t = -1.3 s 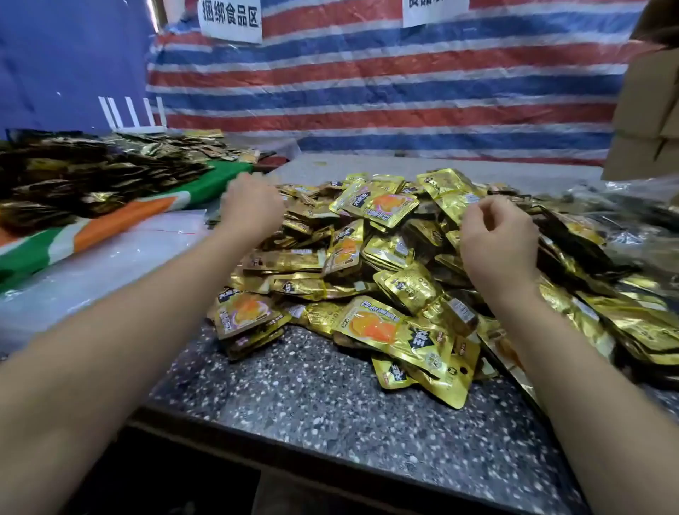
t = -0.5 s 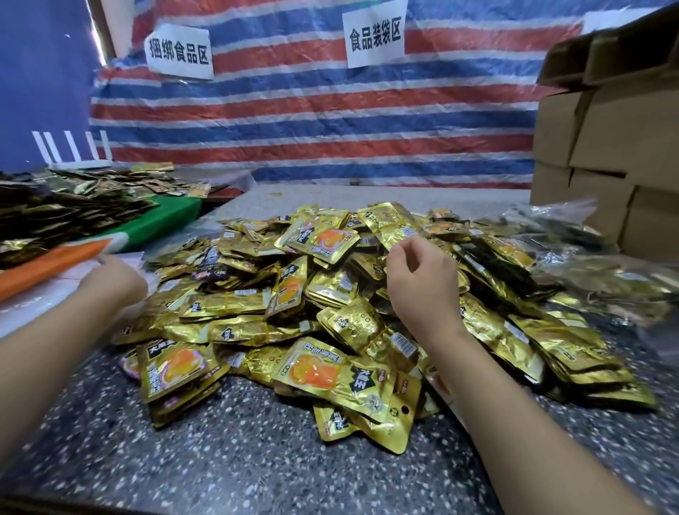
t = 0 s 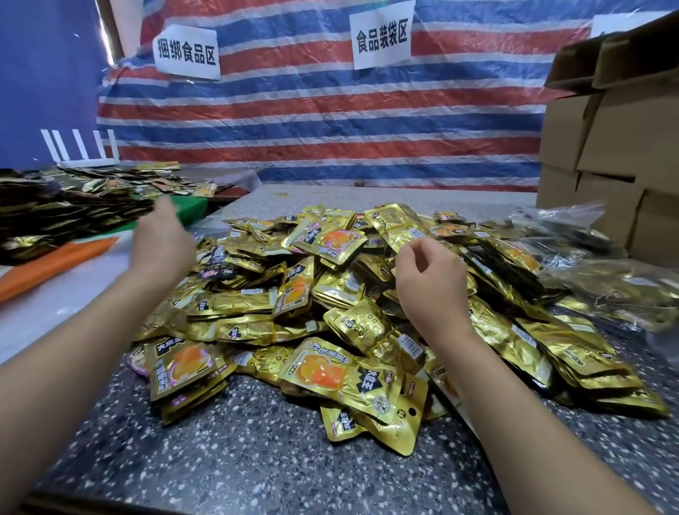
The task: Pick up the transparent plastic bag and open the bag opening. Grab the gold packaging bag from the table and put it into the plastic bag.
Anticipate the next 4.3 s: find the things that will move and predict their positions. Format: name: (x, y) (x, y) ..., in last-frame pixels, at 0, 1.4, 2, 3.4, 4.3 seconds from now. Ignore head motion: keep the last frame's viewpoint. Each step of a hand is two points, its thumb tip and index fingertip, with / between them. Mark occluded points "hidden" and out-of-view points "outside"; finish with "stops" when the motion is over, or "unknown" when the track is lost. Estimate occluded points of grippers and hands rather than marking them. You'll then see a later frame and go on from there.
transparent zip bag: (117, 271) (351, 255) (354, 260) (344, 216) (372, 295)
bundle of gold snack packets: (396, 225) (396, 225) (396, 225) (396, 225) (416, 193)
left hand: (166, 235)/(168, 209) (389, 249)/(374, 276) (383, 273)/(375, 297) (286, 194)/(275, 244) (331, 235)/(305, 269)
right hand: (403, 248)/(396, 268) (392, 248)/(380, 263) (380, 261)/(377, 275) (464, 224)/(455, 243) (401, 205)/(405, 202)

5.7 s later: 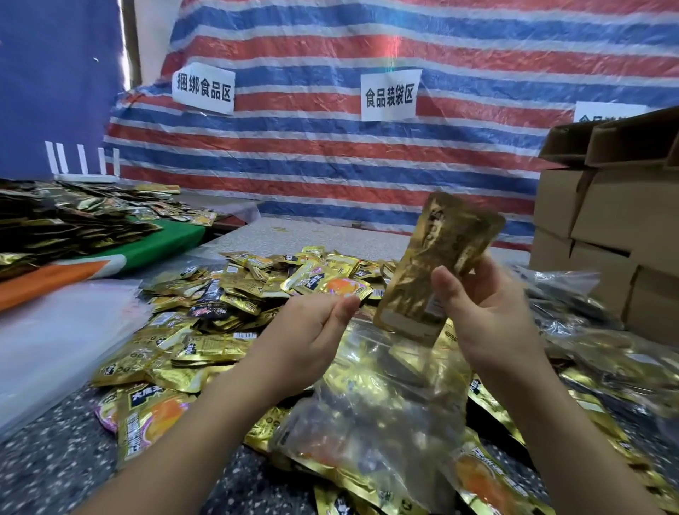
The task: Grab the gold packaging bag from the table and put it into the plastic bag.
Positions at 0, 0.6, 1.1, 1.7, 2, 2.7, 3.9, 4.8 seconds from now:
transparent zip bag: (377, 409) (375, 411) (364, 416) (369, 418) (375, 392) (374, 389) (348, 326) (358, 337)
bundle of gold snack packets: (437, 269) (421, 297) (399, 338) (395, 353) (416, 332) (411, 329) (326, 384) (326, 394)
bundle of gold snack packets: hidden hidden hidden hidden hidden (480, 433) (478, 421) (507, 251)
left hand: (353, 295)/(326, 334) (353, 289)/(332, 332) (341, 280)/(339, 328) (349, 271)/(357, 280) (358, 287)/(368, 300) (363, 307)/(379, 317) (299, 258)/(322, 269) (318, 269)/(334, 282)
right hand: (436, 272)/(427, 255) (422, 297)/(411, 273) (397, 336)/(378, 319) (390, 359)/(397, 364) (407, 328)/(411, 333) (403, 324)/(425, 344) (460, 367)/(515, 387) (516, 257)/(483, 254)

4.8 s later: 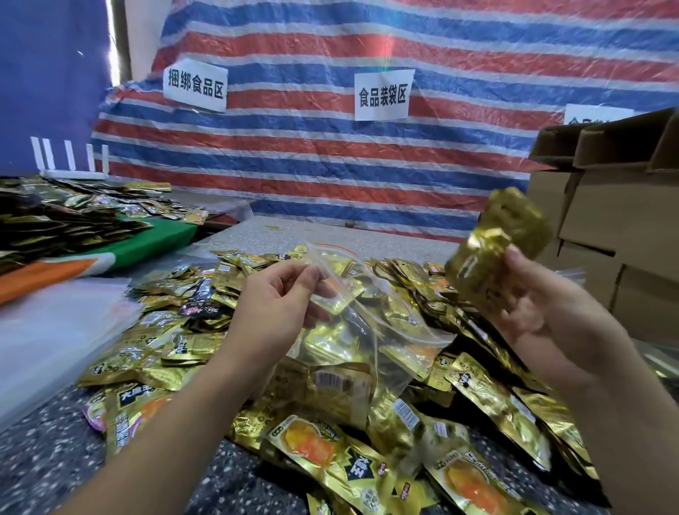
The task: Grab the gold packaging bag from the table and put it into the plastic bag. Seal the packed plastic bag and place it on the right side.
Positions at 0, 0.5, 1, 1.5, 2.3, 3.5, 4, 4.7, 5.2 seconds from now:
transparent zip bag: (350, 334) (334, 339) (341, 339) (345, 342) (341, 345) (384, 305) (396, 334) (408, 349) (409, 350)
bundle of gold snack packets: (318, 391) (315, 391) (317, 393) (318, 397) (321, 397) (353, 380) (383, 405) (390, 427) (390, 433)
bundle of gold snack packets: (496, 250) (396, 253) (426, 244) (423, 248) (384, 287) (360, 358) (388, 380) (396, 394) (399, 400)
left hand: (311, 267)/(327, 280) (310, 266)/(328, 279) (333, 269)/(338, 262) (342, 276)/(343, 266) (334, 268)/(347, 274) (356, 203)/(375, 222) (378, 227)/(393, 245) (394, 233)/(408, 242) (393, 239)/(406, 244)
right hand: (505, 255)/(474, 253) (385, 268)/(405, 253) (426, 252)/(432, 243) (421, 260)/(426, 245) (387, 298)/(391, 285) (430, 219)/(413, 245) (414, 245)/(417, 228) (398, 241)/(406, 254) (402, 242)/(400, 257)

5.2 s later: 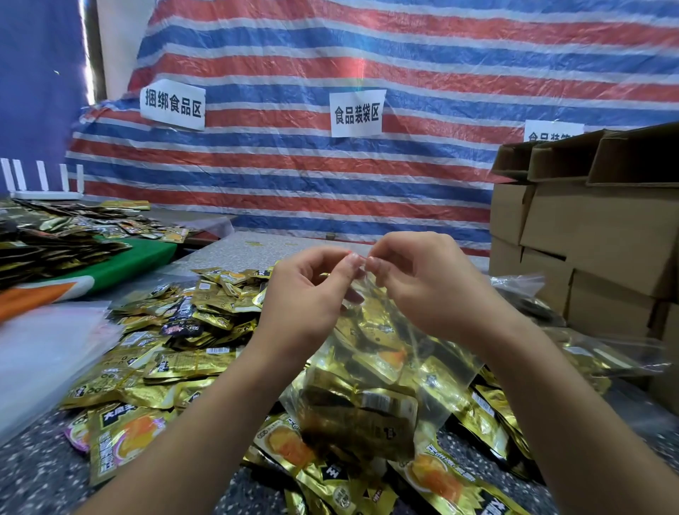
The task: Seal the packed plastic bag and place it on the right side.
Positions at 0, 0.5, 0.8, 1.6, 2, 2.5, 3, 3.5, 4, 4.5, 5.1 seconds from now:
transparent zip bag: (371, 356) (380, 366) (379, 365) (375, 366) (377, 365) (381, 351) (382, 356) (363, 318) (357, 319) (361, 323) (402, 369)
bundle of gold snack packets: (355, 430) (358, 435) (357, 434) (357, 435) (357, 435) (354, 427) (355, 429) (332, 396) (315, 396) (321, 394) (370, 414)
bundle of gold snack packets: (361, 399) (366, 403) (367, 403) (365, 404) (366, 404) (363, 394) (366, 397) (341, 368) (326, 372) (334, 370) (390, 389)
left hand: (355, 257)/(366, 262) (358, 259)/(371, 266) (358, 257)/(371, 268) (357, 258)/(369, 270) (365, 258)/(373, 266) (364, 241)/(375, 260) (370, 242)/(383, 256) (346, 196)/(356, 216) (333, 192)/(344, 207) (345, 192)/(357, 209) (432, 236)/(440, 237)
right hand: (363, 260)/(362, 273) (363, 264)/(368, 276) (364, 262)/(366, 274) (365, 260)/(366, 272) (368, 259)/(368, 271) (389, 261)/(387, 273) (376, 253)/(376, 263) (412, 252)/(414, 271) (431, 287)/(436, 306) (424, 291)/(433, 320) (394, 337)/(385, 328)

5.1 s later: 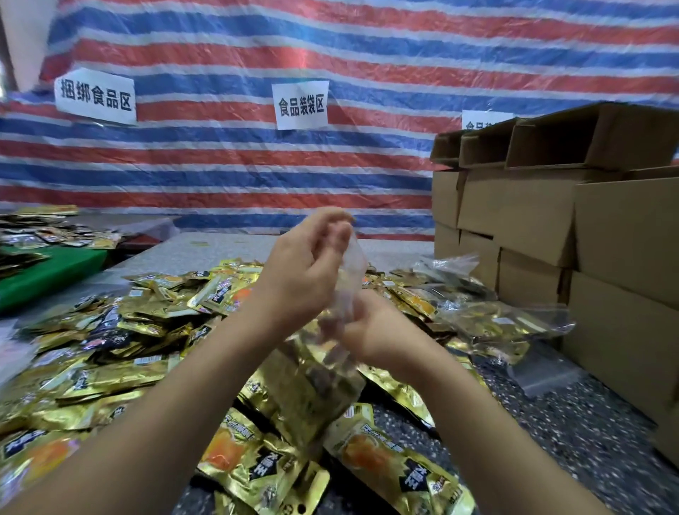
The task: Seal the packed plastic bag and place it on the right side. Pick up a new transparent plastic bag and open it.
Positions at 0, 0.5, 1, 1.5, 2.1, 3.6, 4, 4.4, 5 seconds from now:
transparent zip bag: (316, 356) (479, 321) (455, 322) stops
transparent zip bag: hidden hidden hidden hidden hidden (74, 373) (206, 367) (234, 357) (240, 353)
left hand: (347, 223)/(356, 224) (306, 259)/(312, 249) (294, 303)/(304, 310) (298, 362)/(297, 360) (246, 318)/(242, 305) (179, 273)/(187, 274) (306, 318)/(308, 331) (338, 368)/(330, 359) (307, 329)/(291, 359)
right hand: (325, 326)/(313, 318) (464, 315)/(455, 307) (488, 282)/(503, 265) (363, 293)/(357, 308) (324, 338)/(326, 344) (330, 333)/(328, 345) (335, 301)/(315, 342) (326, 338)/(324, 354) (299, 357)/(291, 365)

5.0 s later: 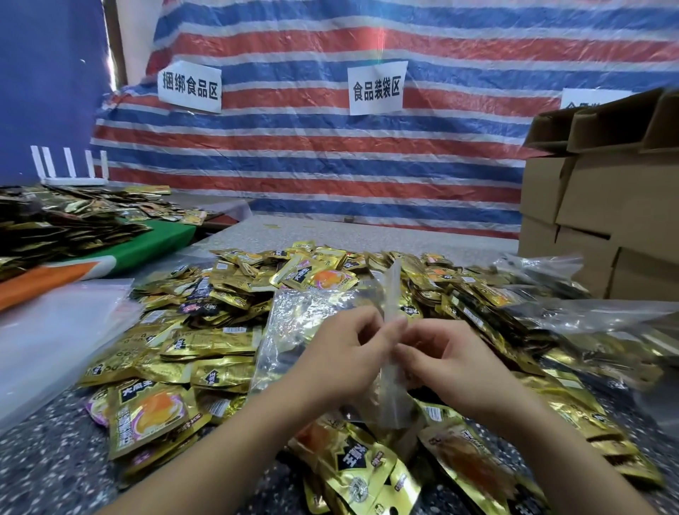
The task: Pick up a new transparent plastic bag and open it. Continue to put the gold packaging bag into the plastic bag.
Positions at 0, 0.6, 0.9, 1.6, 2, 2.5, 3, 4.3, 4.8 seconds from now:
transparent zip bag: (329, 334) (340, 339) (388, 326) (369, 317) (389, 331) (381, 335) (390, 337) (381, 348) (391, 357)
bundle of gold snack packets: hidden hidden hidden hidden hidden (402, 277) (430, 250) (404, 297) (418, 308)
left hand: (403, 318)/(381, 348) (392, 320)/(389, 351) (352, 292)/(348, 321) (432, 381)/(427, 365) (381, 313)/(355, 334) (338, 286)/(316, 319) (339, 303)/(334, 321) (344, 287)/(349, 304) (345, 292)/(347, 277)
right hand: (390, 347)/(381, 354) (390, 347)/(391, 360) (459, 305)/(468, 328) (439, 322)/(458, 344) (478, 273)/(464, 296) (382, 270)/(413, 278) (438, 234)/(436, 245) (407, 300)/(383, 283) (418, 307)/(404, 298)

